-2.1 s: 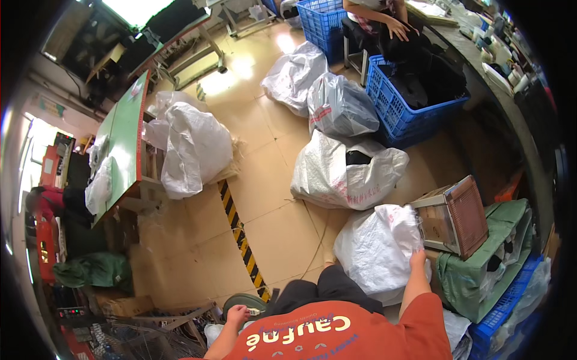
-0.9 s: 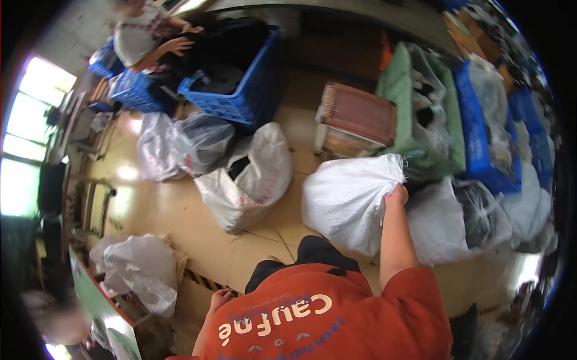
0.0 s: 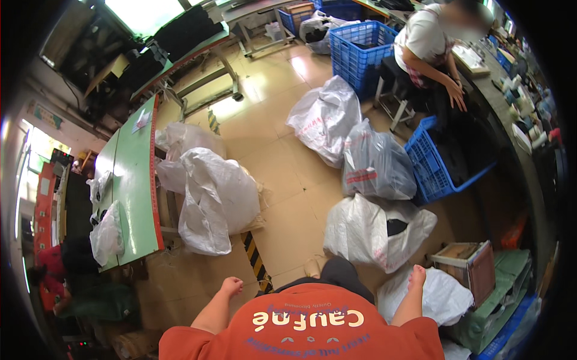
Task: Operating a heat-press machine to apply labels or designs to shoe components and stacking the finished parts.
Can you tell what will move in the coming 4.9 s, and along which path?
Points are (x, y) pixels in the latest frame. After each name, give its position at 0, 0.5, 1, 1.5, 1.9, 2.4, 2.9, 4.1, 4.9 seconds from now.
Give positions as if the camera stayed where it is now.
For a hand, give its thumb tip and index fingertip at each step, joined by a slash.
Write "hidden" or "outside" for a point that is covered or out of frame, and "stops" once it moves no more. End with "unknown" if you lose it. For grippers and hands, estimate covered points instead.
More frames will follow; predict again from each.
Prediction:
white paper slip: hidden hidden hidden (164, 30) (164, 30) (163, 34) (162, 33) (158, 64) (179, 74)
left hand: (241, 281)/(243, 283) (253, 236)/(253, 238) (243, 199)/(245, 203) (214, 100)/(216, 106) (193, 44)/(193, 45) (158, 44)/(156, 42) (158, 39)/(159, 40) (163, 75)/(165, 75) (189, 83)/(183, 85)
right hand: (414, 265)/(414, 266) (408, 242)/(407, 244) (334, 81)/(333, 82) (356, 100)/(356, 101) (334, 61)/(334, 62) (290, 21)/(290, 20) (275, 18)/(275, 18) (176, 36)/(169, 35) (174, 34)/(169, 32)

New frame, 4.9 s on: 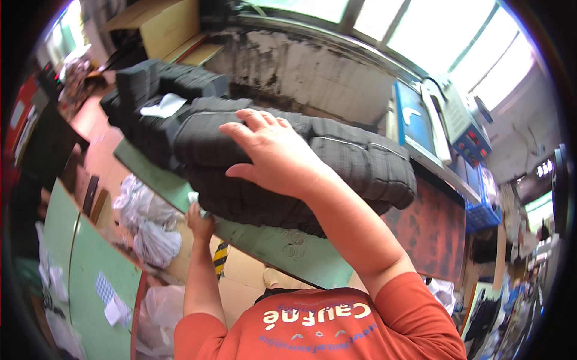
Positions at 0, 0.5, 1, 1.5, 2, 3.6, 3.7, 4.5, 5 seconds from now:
bundle of black shoe pieces: (389, 175) (374, 171) (390, 187) (437, 242) (428, 248) (433, 260) (435, 259) (376, 234) (379, 233)
rubber band: hidden (379, 149) (400, 180) (447, 242) (438, 245) (447, 272) (443, 274) hidden hidden
left hand: (208, 215)/(196, 203) (215, 195)/(217, 187) (414, 235)/(403, 197) (442, 254)/(448, 247) (462, 169)/(466, 158) (435, 286)/(433, 283) (429, 292)/(427, 289) (307, 261)/(301, 253) (388, 236)/(380, 224)
right hand: (236, 168)/(230, 127) (393, 173)/(401, 157) (415, 212)/(410, 179) (447, 243)/(447, 230) (443, 249)/(440, 243) (446, 250)/(442, 245) (448, 249)/(445, 242) (394, 224)/(386, 216) (400, 218)/(384, 215)

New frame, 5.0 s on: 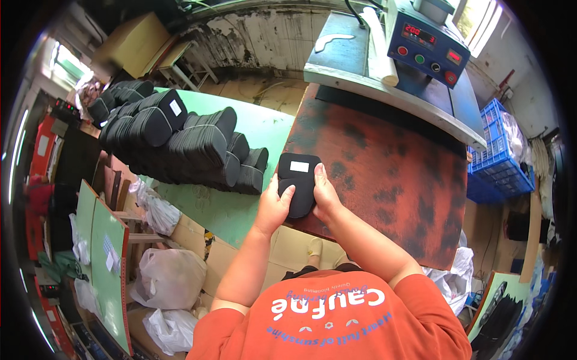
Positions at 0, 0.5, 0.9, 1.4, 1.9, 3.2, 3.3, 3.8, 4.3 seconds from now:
bundle of black shoe pieces: (298, 184) (300, 185) (325, 181) (436, 213) (443, 224) (450, 226) (449, 224) (454, 229) (457, 235)
black labeled shoe piece: hidden hidden hidden hidden hidden (441, 174) (446, 174) (455, 168) (455, 168)
black labeled shoe piece: hidden hidden hidden hidden hidden hidden hidden (445, 188) (455, 182)
left hand: (290, 186)/(286, 173) (293, 193)/(280, 171) (326, 190)/(315, 164) (429, 216)/(432, 202) (434, 157)/(431, 154) (435, 156)/(431, 151) (438, 159)/(436, 152) (438, 173)/(435, 166) (436, 187)/(434, 177)
right hand: (317, 164)/(308, 163) (331, 166)/(303, 164) (363, 180)/(352, 164) (446, 224)/(428, 207) (455, 229)/(444, 214) (459, 231)/(452, 219) (458, 228)/(452, 217) (464, 235)/(455, 224) (465, 239)/(459, 228)

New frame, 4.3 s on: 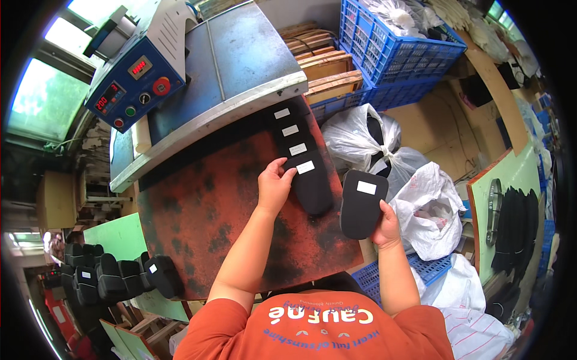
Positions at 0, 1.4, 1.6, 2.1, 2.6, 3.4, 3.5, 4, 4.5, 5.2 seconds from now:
bundle of black shoe pieces: (362, 204) (369, 222) (378, 225) (394, 223) (329, 194) (306, 184) (296, 191) hidden hidden hidden
black labeled shoe piece: hidden (339, 238) (332, 237) (331, 226) stops
black labeled shoe piece: hidden hidden hidden hidden (263, 168) (245, 133) stops
black labeled shoe piece: hidden hidden hidden hidden hidden hidden hidden (289, 198) (263, 190) (263, 190)
left hand: (294, 171)/(287, 160) (321, 224)/(317, 214) (314, 225)/(307, 212) (318, 246)/(312, 237) (256, 174)/(258, 175) (239, 148)/(230, 142) (246, 158)/(238, 150) (249, 170)/(241, 160) (245, 190)/(234, 180) (175, 271)/(168, 261)
right hand: (377, 203)/(364, 190) (388, 213)/(372, 205) (397, 214)/(381, 207) (411, 216)/(397, 208) (353, 189)/(336, 177) (330, 171)/(312, 163) (317, 177)/(306, 169) (301, 189)/(294, 182) (284, 214)/(291, 192) (223, 284)/(219, 276)

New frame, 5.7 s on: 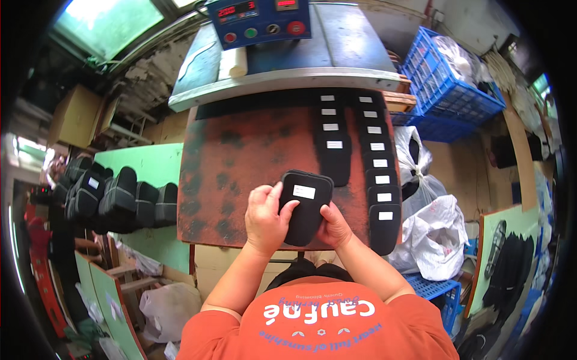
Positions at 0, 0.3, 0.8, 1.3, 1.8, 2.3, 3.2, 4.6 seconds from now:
stack of black shoe pieces: (304, 207) (377, 218) (378, 225) (381, 232) (384, 245) (367, 233) (308, 162) (328, 179)
black labeled shoe piece: hidden (329, 182) (339, 168) stops
black labeled shoe piece: hidden hidden (349, 211) (341, 185) stops
black labeled shoe piece: hidden hidden hidden (360, 226) (342, 202) stops
black labeled shoe piece: hidden hidden hidden hidden (368, 244) hidden hidden (340, 234)
black labeled shoe piece: hidden hidden hidden hidden hidden (360, 230) (286, 104) (286, 104)
left hand: (293, 203)/(279, 187) (312, 169)/(312, 167) (335, 193)/(334, 183) (340, 210)/(340, 197) (340, 225)/(339, 211) (333, 228)/(329, 218) (293, 150)/(289, 147) (278, 144)/(274, 135)
right hand: (324, 208)/(306, 190) (396, 224)/(376, 200) (385, 223)/(383, 206) (390, 229)/(388, 211) (390, 239)/(387, 220) (377, 230)/(379, 212) (323, 167)/(322, 153) (354, 174)/(342, 164)

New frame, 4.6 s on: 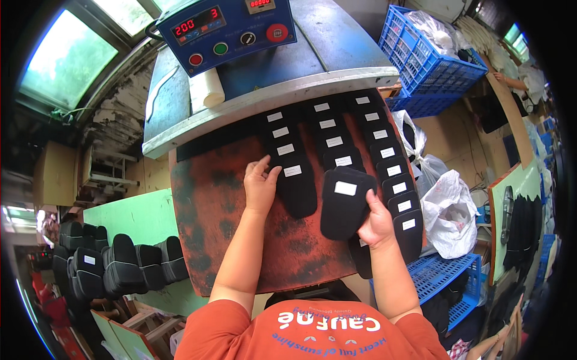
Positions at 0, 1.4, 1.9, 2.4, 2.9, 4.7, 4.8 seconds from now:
stack of black shoe pieces: (345, 203) (361, 237) hidden hidden hidden hidden hidden
bundle of black shoe pieces: (122, 263) (122, 263) (122, 263) (122, 263) (126, 264) (195, 298) (198, 295)
left hand: (278, 171)/(271, 161) (298, 231)/(291, 218) (311, 246)/(303, 236) (187, 260)/(168, 261) (153, 282)/(136, 280) (187, 299)/(183, 298) (190, 296)/(184, 296)
right hand: (370, 190)/(354, 180) (372, 224)/(360, 217) (338, 251)/(337, 232) (333, 271)/(330, 259) (210, 289)/(194, 259) (202, 286)/(206, 281) (203, 285)/(207, 280)

